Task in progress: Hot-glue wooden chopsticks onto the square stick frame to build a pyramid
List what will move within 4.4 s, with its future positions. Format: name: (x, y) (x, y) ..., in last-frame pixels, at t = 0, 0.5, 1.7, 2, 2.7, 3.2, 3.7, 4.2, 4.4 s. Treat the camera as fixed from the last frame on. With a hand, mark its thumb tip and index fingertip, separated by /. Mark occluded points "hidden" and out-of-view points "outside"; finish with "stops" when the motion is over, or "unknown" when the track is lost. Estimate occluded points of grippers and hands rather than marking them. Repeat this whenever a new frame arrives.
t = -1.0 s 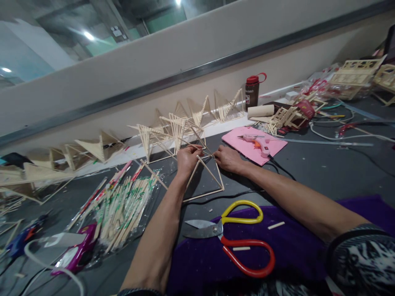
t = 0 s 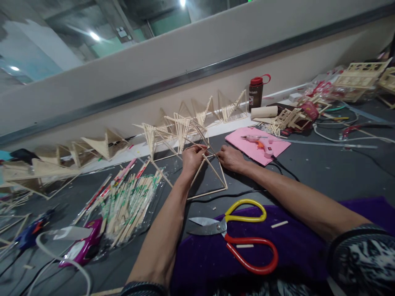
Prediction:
right hand: (218, 157)/(219, 158) (218, 157)/(218, 155) (213, 155)/(215, 152) (213, 155)/(215, 152) (212, 154)/(215, 152) (212, 155)/(215, 153) (214, 156)/(216, 154) (222, 149)/(220, 152) (221, 147)/(221, 151)

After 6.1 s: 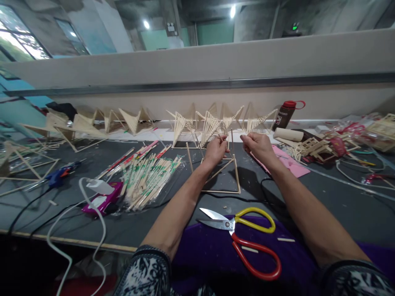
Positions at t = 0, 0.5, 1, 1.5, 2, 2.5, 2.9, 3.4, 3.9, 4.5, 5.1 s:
left hand: (227, 142)/(228, 137) (228, 141)/(228, 136) (225, 140)/(227, 136) (226, 139)/(226, 134) (226, 138)/(224, 133) (222, 135)/(222, 129) (221, 135)/(226, 136) (224, 137)/(227, 142) (220, 132)/(224, 130) (194, 137)/(196, 131) (207, 136)/(208, 134)
right hand: (242, 137)/(243, 147) (246, 141)/(243, 141) (244, 133)/(247, 146) (240, 142)/(239, 139) (241, 143)/(240, 141) (240, 144)/(239, 145) (238, 141)/(238, 143) (222, 131)/(220, 132) unknown

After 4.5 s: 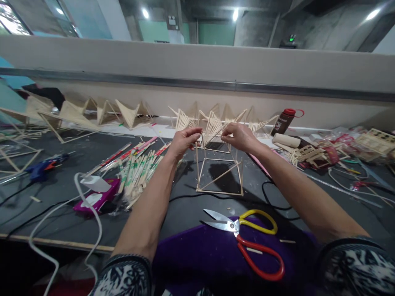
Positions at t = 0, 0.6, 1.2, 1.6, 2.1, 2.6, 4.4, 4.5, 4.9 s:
left hand: (202, 136)/(203, 130) (215, 137)/(215, 134) (215, 138)/(215, 135) stops
right hand: (224, 137)/(222, 139) (224, 137)/(223, 138) (218, 136)/(218, 137) (213, 139)/(215, 139) stops

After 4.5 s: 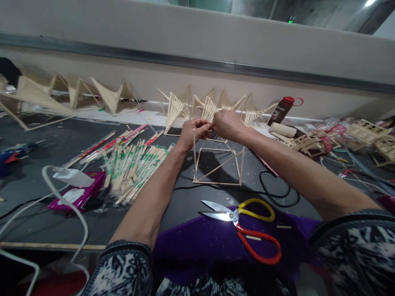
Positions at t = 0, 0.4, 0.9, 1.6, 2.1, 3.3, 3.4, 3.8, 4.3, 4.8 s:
pink hot glue gun: hidden hidden hidden hidden hidden (276, 152) (276, 153) (276, 152) (285, 143) (302, 128)

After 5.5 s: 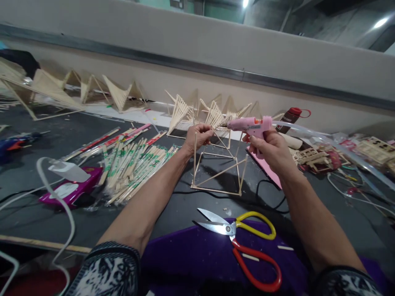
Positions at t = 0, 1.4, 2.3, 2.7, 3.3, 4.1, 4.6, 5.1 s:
pink hot glue gun: (254, 127) (244, 128) (243, 129) (244, 129) (280, 114) (271, 161) (275, 163) (275, 163)
right hand: (249, 138)/(248, 137) (241, 139)/(243, 142) (240, 140)/(242, 143) (240, 140)/(241, 142) (276, 124)/(277, 124) (271, 154)/(270, 155) (237, 156)/(228, 152) (225, 148)/(218, 140)

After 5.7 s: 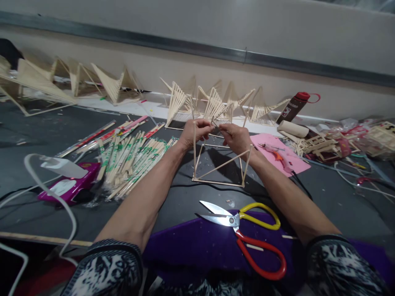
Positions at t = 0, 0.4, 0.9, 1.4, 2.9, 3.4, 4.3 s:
left hand: (215, 129)/(214, 129) (217, 130)/(215, 130) (215, 129)/(213, 129) (215, 129)/(213, 129) (215, 131)/(213, 126) (211, 126)/(209, 122) (199, 137)/(195, 130)
right hand: (221, 131)/(216, 131) (223, 129)/(218, 130) (223, 130)/(217, 131) (221, 129)/(217, 131) (227, 127)/(222, 127) (247, 114)/(240, 114) (260, 134)/(256, 136)

